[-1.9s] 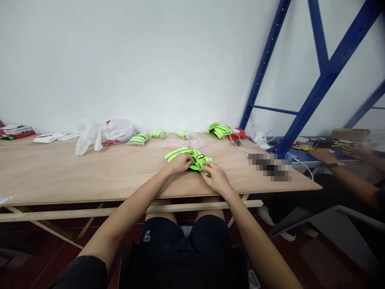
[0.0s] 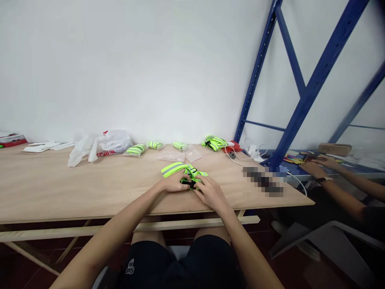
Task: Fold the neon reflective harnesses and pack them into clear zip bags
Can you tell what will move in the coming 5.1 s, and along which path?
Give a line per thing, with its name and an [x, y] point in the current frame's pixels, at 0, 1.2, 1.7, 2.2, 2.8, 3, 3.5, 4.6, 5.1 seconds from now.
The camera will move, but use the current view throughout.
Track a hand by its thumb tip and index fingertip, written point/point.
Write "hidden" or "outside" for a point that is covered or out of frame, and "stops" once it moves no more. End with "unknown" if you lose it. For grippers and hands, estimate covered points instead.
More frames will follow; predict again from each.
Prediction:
neon reflective harness with black buckle: [186, 173] [200, 180] [195, 182] [194, 183] [189, 189] [193, 201] [205, 135] [210, 147] [210, 147]
empty clear zip bag: [194, 155] [194, 155] [194, 155] [194, 155] [194, 155] [194, 155] [194, 155] [191, 146] [193, 147]
left hand: [189, 186]/[191, 184] [170, 158]/[172, 162] [185, 179]/[180, 167] [197, 196]/[196, 176] [189, 197]/[193, 184] [193, 203]/[197, 185] [174, 155]/[174, 147] [177, 166]/[171, 163] [169, 173]/[170, 164]
right hand: [196, 188]/[194, 188] [221, 170]/[223, 173] [211, 184]/[214, 168] [193, 204]/[191, 171] [189, 201]/[192, 168] [195, 207]/[186, 176] [202, 152]/[207, 132] [187, 155]/[188, 153] [185, 147]/[185, 148]

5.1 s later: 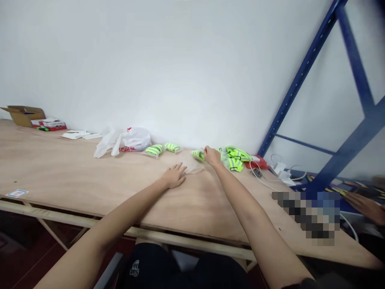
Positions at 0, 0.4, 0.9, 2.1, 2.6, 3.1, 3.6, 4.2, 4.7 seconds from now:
neon reflective harness with black buckle: [198, 155] [197, 147] [205, 151] [204, 160] [200, 159] [210, 167] [206, 166] stops
clear zip bag: [198, 156] [198, 148] [207, 151] [204, 161] [202, 160] [209, 166] [205, 169] [201, 170] [205, 165]
empty clear zip bag: [219, 155] [221, 163] [221, 163] [221, 163] [221, 163] [221, 163] [221, 163] [221, 163] hidden
left hand: [186, 178]/[187, 168] [191, 175]/[192, 169] [192, 170]/[190, 168] [187, 149]/[193, 154] [191, 155]/[186, 151] [199, 157]/[195, 163] [197, 176]/[195, 178] [196, 168]/[194, 172] [194, 162]/[194, 162]
right hand: [205, 151]/[204, 152] [206, 156]/[204, 157] [220, 147]/[219, 148] [215, 153]/[215, 155] [211, 163]/[211, 165] [203, 155]/[205, 158] [192, 168]/[197, 171] [195, 169]/[196, 172] [212, 160]/[213, 162]

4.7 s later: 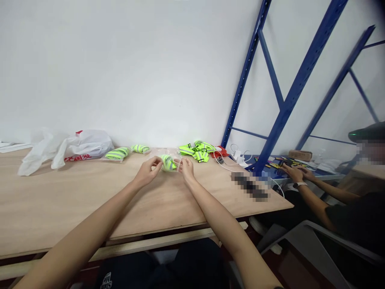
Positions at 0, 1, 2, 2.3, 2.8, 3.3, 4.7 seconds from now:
neon reflective harness with black buckle: [168, 163] [164, 163] [168, 165] [169, 162] [169, 166] [169, 167] [174, 176]
clear zip bag: [169, 164] [165, 163] [168, 165] [169, 162] [167, 166] [163, 167] [152, 186]
left hand: [162, 163]/[163, 164] [157, 158]/[157, 159] [161, 163]/[160, 158] [157, 160]/[159, 156] [154, 159]/[154, 160] [149, 155]/[148, 158] [164, 180]/[164, 171]
right hand: [181, 159]/[182, 161] [175, 163]/[174, 161] [171, 168]/[171, 162] [174, 165]/[174, 161] [173, 166]/[173, 163] [174, 166]/[174, 165] [181, 165]/[180, 170]

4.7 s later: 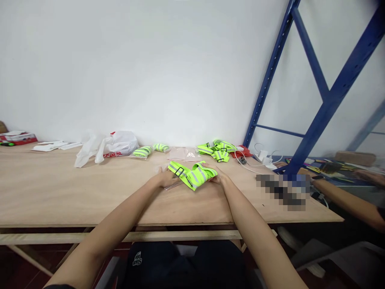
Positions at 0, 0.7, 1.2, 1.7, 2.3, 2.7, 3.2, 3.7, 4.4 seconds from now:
neon reflective harness with black buckle: [194, 175] [201, 168] [201, 169] [201, 170] [198, 171] [196, 173] [189, 173] [186, 166] [190, 181]
clear zip bag: [173, 183] [175, 176] [176, 169] [179, 145] [185, 155] [181, 152] [181, 152] hidden hidden
left hand: [184, 177]/[183, 169] [169, 185]/[176, 171] [168, 177]/[173, 170] [173, 139]/[175, 137] [182, 158]/[182, 157] [193, 165]/[190, 168] [185, 163]/[178, 167] [163, 144]/[162, 149] [179, 163]/[177, 164]
right hand: [200, 164]/[200, 169] [207, 158]/[204, 160] [205, 159]/[203, 162] [206, 159]/[204, 163] [204, 160]/[201, 163] [199, 163]/[197, 164] [196, 162]/[195, 162] [207, 159]/[205, 158] [210, 158]/[214, 154]

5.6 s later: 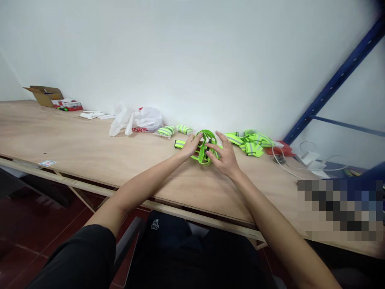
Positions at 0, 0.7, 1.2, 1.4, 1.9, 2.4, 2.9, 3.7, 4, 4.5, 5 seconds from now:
neon reflective harness with black buckle: [203, 148] [210, 151] [210, 151] [210, 150] [211, 152] [210, 151] [208, 150] [209, 149] [207, 148] [205, 146] [201, 144]
left hand: [204, 132]/[203, 139] [202, 133]/[205, 141] [202, 133]/[207, 141] [203, 133]/[207, 141] [213, 153]/[209, 142] [207, 153]/[209, 142] [207, 149]/[207, 141] [208, 149]/[209, 142] [206, 145]/[205, 140] [203, 143]/[201, 138] [197, 137]/[195, 134]
right hand: [208, 152]/[205, 147] [211, 152]/[212, 152] [211, 153]/[214, 150] [212, 153]/[215, 151] [212, 157]/[215, 153] [211, 156]/[212, 152] [210, 156]/[212, 151] [211, 154]/[213, 150] [210, 153]/[212, 148] [210, 155]/[211, 149] [214, 159]/[212, 157]

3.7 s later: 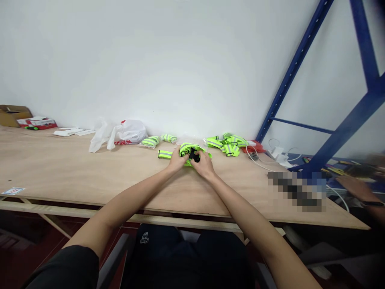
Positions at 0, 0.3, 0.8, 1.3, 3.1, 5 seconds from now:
neon reflective harness with black buckle: [189, 154] [188, 154] [186, 152] [181, 150] [193, 163] [224, 149]
left hand: [188, 154]/[189, 148] [186, 151]/[185, 146] [183, 149]/[181, 145] [177, 144]/[175, 141] [186, 171]/[187, 154] [153, 150]/[155, 147]
right hand: [192, 159]/[193, 155] [191, 158]/[193, 153] [191, 159]/[192, 154] [195, 163]/[193, 161] [203, 154]/[201, 154] [223, 150]/[230, 149]

